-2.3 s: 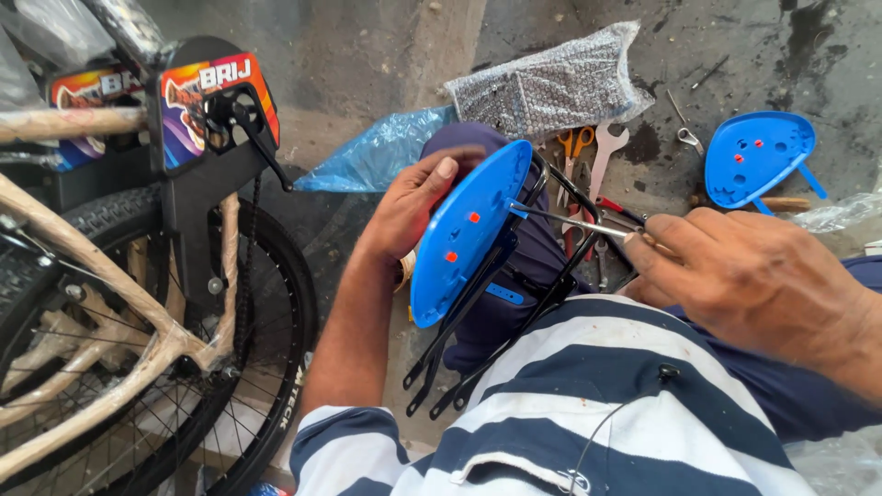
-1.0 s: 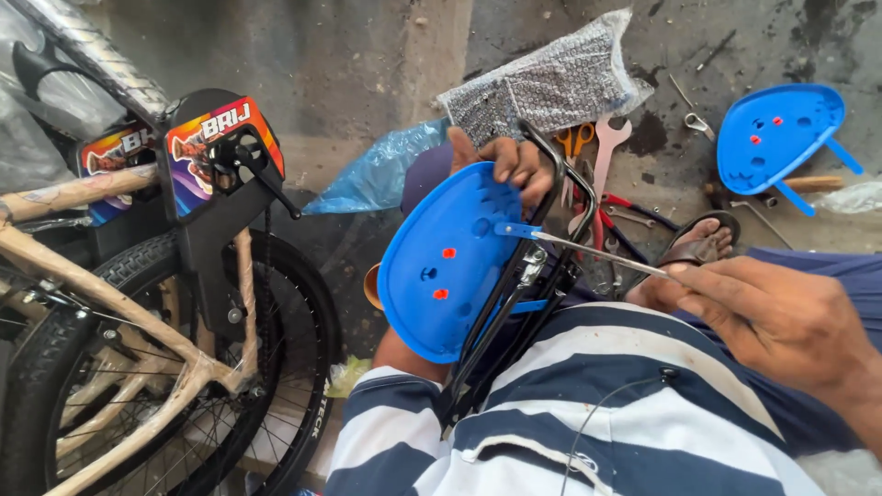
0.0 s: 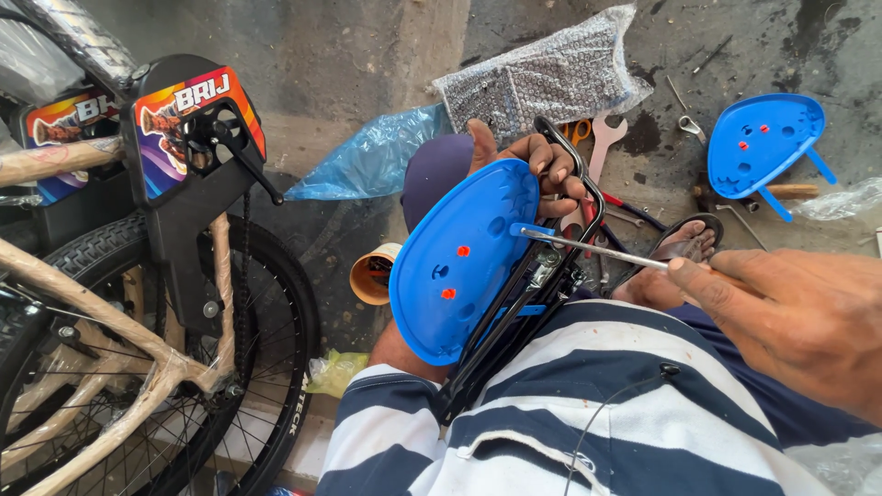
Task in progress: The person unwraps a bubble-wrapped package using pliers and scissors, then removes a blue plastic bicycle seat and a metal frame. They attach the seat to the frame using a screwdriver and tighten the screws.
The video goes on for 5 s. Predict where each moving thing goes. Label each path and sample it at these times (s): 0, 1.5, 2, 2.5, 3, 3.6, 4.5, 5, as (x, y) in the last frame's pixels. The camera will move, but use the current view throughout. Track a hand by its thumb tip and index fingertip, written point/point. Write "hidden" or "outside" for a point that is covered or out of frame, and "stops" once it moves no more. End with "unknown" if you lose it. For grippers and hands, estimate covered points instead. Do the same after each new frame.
blue plastic bicycle seat back: (462, 259) (474, 259) (474, 259) (504, 267) (556, 234) (567, 218) (460, 173) (461, 174)
black metal carrier frame: (535, 282) (523, 300) (521, 299) (510, 322) (503, 331) (505, 332) (486, 304) (498, 306)
wooden-handled screwdriver: (641, 262) (636, 254) (630, 257) (586, 147) (637, 106) (644, 84) (493, 215) (503, 193)
left hand: (468, 118)/(529, 168) (472, 117)/(536, 169) (469, 122)/(541, 168) (509, 126)/(545, 146) (505, 259)/(531, 238) (473, 358)/(509, 257) (473, 288)/(480, 262) (484, 286)/(493, 259)
right hand: (724, 311)/(681, 266) (696, 297)/(681, 260) (706, 292)/(671, 256) (555, 210)/(567, 192) (593, 193)/(592, 172) (598, 177)/(592, 167) (502, 270)/(501, 259) (501, 265)/(510, 258)

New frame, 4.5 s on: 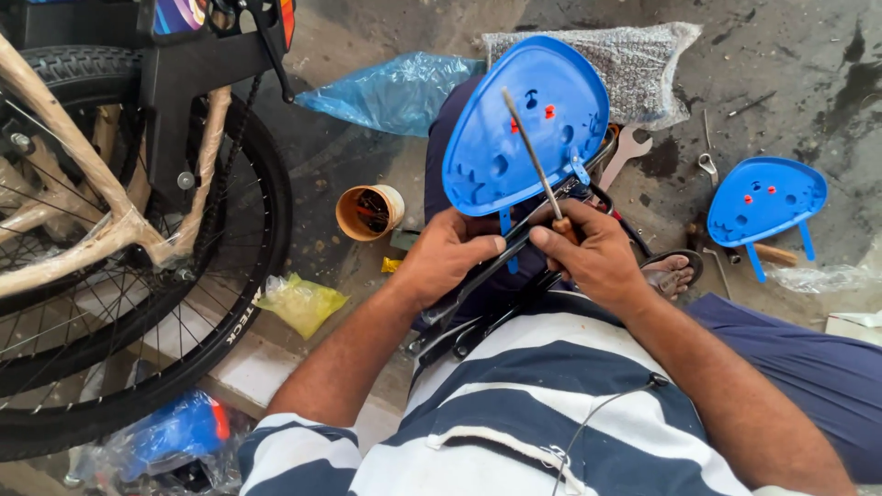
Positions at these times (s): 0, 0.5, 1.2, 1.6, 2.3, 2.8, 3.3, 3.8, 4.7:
blue plastic bicycle seat back: (525, 127) (527, 127) (555, 6) (568, 52) (519, 74) (509, 70) (491, 72) (519, 76) (543, 115)
black metal carrier frame: (507, 265) (520, 269) (633, 123) (639, 161) (588, 166) (568, 196) (565, 193) (564, 192) (550, 251)
wooden-handled screwdriver: (543, 179) (560, 160) (648, 202) (639, 214) (573, 207) (627, 209) (612, 217) (594, 207) (556, 224)
left hand: (502, 245)/(513, 223) (518, 244)/(528, 223) (609, 165)/(601, 118) (613, 178)/(607, 139) (564, 184)/(554, 147) (557, 179)/(550, 142) (553, 187)/(549, 160) (550, 196)/(551, 188) (543, 202)/(547, 189)
right hand: (535, 235)/(534, 226) (534, 231)/(545, 227) (586, 245)/(607, 236) (577, 286)/(602, 225) (530, 286)/(574, 219) (598, 294)/(596, 227) (583, 307)/(593, 235) (590, 232)/(597, 211) (572, 249)/(588, 247)

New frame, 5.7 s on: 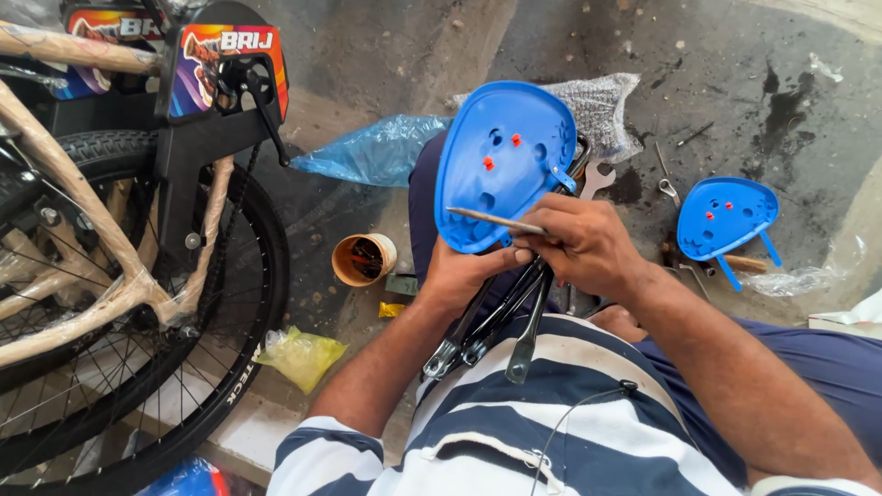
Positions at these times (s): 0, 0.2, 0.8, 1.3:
black metal carrier frame: (513, 296) (508, 298) (506, 295) (524, 275)
wooden-handled screwdriver: (517, 225) (508, 212) (524, 187) (698, 159)
left hand: (522, 257)/(514, 222) (521, 255)/(517, 231) (510, 243)/(509, 227) (504, 234)/(496, 215)
right hand: (527, 244)/(519, 232) (519, 241)/(511, 228) (520, 236)/(514, 224) (634, 192)/(636, 179)

